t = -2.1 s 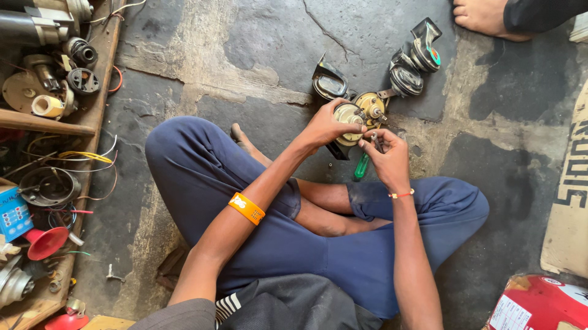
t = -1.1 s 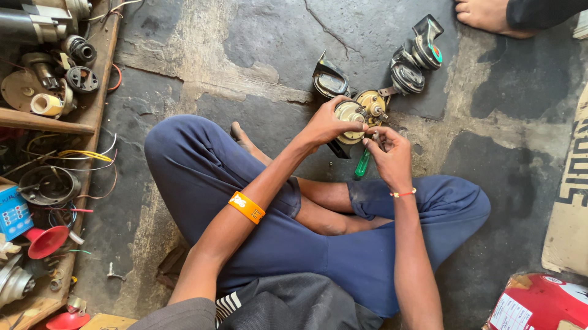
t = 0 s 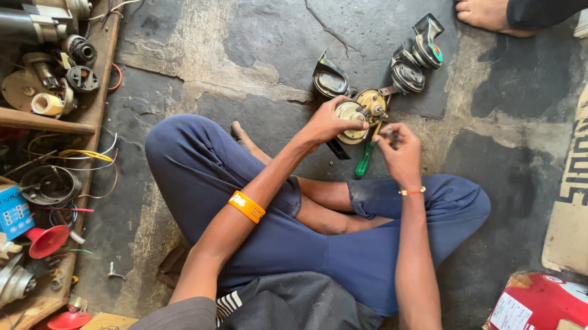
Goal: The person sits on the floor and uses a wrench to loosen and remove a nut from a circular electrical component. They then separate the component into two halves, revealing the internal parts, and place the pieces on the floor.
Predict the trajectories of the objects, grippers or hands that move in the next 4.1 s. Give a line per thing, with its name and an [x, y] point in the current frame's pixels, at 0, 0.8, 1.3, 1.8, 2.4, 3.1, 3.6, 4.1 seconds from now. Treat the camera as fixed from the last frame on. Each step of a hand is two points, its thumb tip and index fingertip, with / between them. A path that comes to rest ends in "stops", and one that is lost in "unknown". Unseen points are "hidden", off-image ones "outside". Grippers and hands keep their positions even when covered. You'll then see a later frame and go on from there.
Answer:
small silver open-ended wrench: [394, 140] [379, 145] stops
right hand: [373, 138]/[382, 133] [361, 142]/[362, 139] stops

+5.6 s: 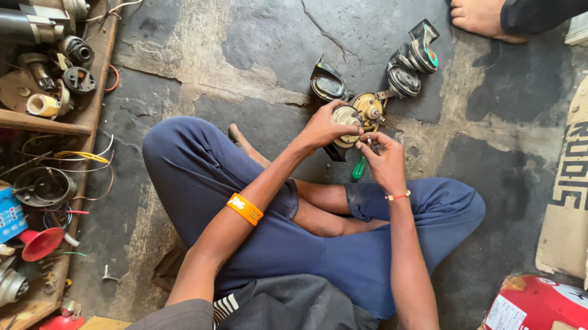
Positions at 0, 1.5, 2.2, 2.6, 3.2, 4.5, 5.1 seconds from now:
round brass-faced horn with black trumpet: [345, 125] [348, 124] [347, 123] [345, 120] [369, 129] [391, 129] [356, 112]
small silver open-ended wrench: [373, 147] [373, 144] [379, 142] [358, 153] [378, 162] [384, 165] [483, 220]
left hand: [359, 132]/[353, 111] [359, 129]/[354, 110] [361, 129]/[354, 109] [359, 119]/[340, 102] [344, 96]/[354, 105] [383, 169]/[359, 98] [344, 106]/[366, 89]
right hand: [358, 145]/[360, 141] [360, 142]/[362, 139] [365, 138]/[366, 138] [348, 149]/[351, 146] [397, 124]/[382, 123] [419, 131]/[400, 120] [478, 209]/[485, 197]

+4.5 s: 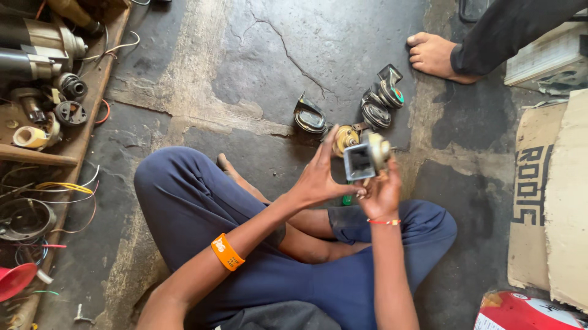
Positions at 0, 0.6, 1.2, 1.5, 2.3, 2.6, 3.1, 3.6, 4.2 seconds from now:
round brass-faced horn with black trumpet: [367, 157] [336, 141] [332, 151] [328, 146] [327, 145] [330, 148] [336, 155] [336, 155] [331, 154]
small silver open-ended wrench: [364, 190] [457, 239] [447, 222] [430, 257] [333, 204] [329, 196] [329, 196] [333, 192] [328, 200]
left hand: [363, 193]/[337, 129] [325, 136]/[343, 121] [318, 125]/[347, 136] [315, 127]/[340, 132] [317, 128]/[337, 125] [323, 135]/[343, 133] [326, 145]/[346, 134] [332, 138]/[356, 146] [323, 138]/[347, 139]
right hand: [392, 158]/[375, 148] [451, 229]/[456, 218] [443, 216]/[453, 212] [432, 240]/[414, 237] [334, 199]/[327, 188] [334, 191]/[324, 189] [336, 189]/[326, 189] [334, 193]/[326, 192] [335, 193]/[325, 194]

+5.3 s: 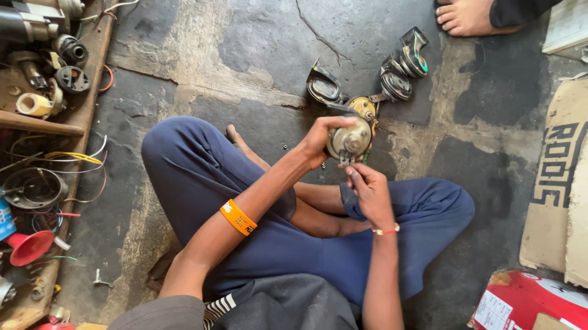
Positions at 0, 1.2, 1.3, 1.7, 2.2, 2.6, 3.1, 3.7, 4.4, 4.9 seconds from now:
round brass-faced horn with black trumpet: [349, 137] [344, 136] [341, 129] [339, 127] [340, 137] [332, 128] [329, 131] [329, 130] [332, 128] [336, 125]
small silver open-ended wrench: [351, 172] [360, 167] [370, 165] [336, 171] [350, 165] [350, 156] [348, 158] [349, 157] [356, 156] [361, 155]
left hand: [351, 120]/[368, 129] [340, 119]/[353, 123] [334, 111]/[349, 115] [330, 112]/[346, 113] [342, 115]/[352, 123] [326, 112]/[336, 115] [327, 116]/[334, 119] [326, 115]/[336, 119] [327, 115]/[338, 118] [331, 112]/[342, 111]
right hand: [348, 169]/[340, 168] [350, 161]/[352, 160] [357, 165]/[357, 161] [344, 164]/[337, 165] [349, 162]/[345, 162] [332, 149]/[339, 153] [332, 151]/[335, 151] [333, 151]/[335, 151] [336, 151]/[339, 148] [341, 147]/[344, 145]

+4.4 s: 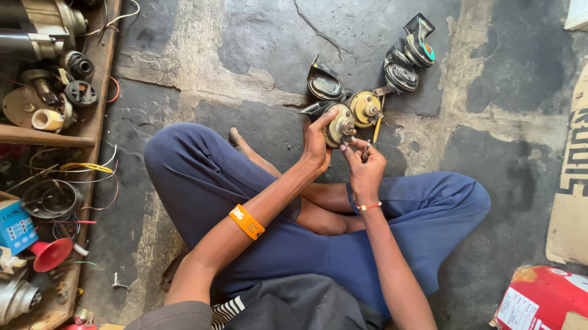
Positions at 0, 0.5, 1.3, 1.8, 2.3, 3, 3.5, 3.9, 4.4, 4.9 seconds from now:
round brass-faced horn with black trumpet: [338, 125] [342, 122] [344, 118] [344, 120] [345, 121] [334, 111] [344, 113] [343, 120] [345, 116] [347, 116]
small silver open-ended wrench: [365, 151] [370, 151] [370, 148] [369, 150] [378, 148] [339, 154] [341, 150] [362, 150] [344, 158] [344, 155]
left hand: [333, 111]/[344, 114] [336, 108]/[348, 106] [338, 106]/[345, 101] [340, 107]/[346, 100] [336, 106]/[349, 105] [324, 98]/[337, 96] [331, 104]/[347, 106] [338, 100]/[350, 103] [334, 103]/[347, 103] [336, 106]/[350, 106]
right hand: [343, 148]/[346, 144] [349, 144]/[351, 141] [350, 141]/[353, 139] [349, 141]/[352, 136] [354, 143]/[362, 140] [345, 150]/[335, 150] [348, 146]/[339, 143] [360, 150]/[355, 144] [349, 151]/[343, 152] [352, 149]/[345, 148]

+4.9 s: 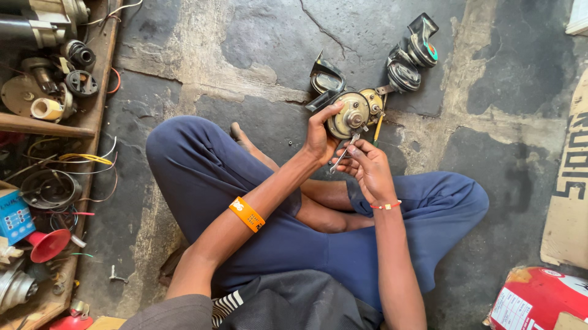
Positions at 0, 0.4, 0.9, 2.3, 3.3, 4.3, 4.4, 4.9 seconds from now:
small silver open-ended wrench: [345, 153] [361, 153] [345, 159] [372, 151] stops
right hand: [352, 147]/[345, 146] [358, 150]/[351, 147] [351, 149]/[344, 150] [354, 146]/[363, 151] [352, 143]/[356, 145] [354, 142]/[357, 140] stops

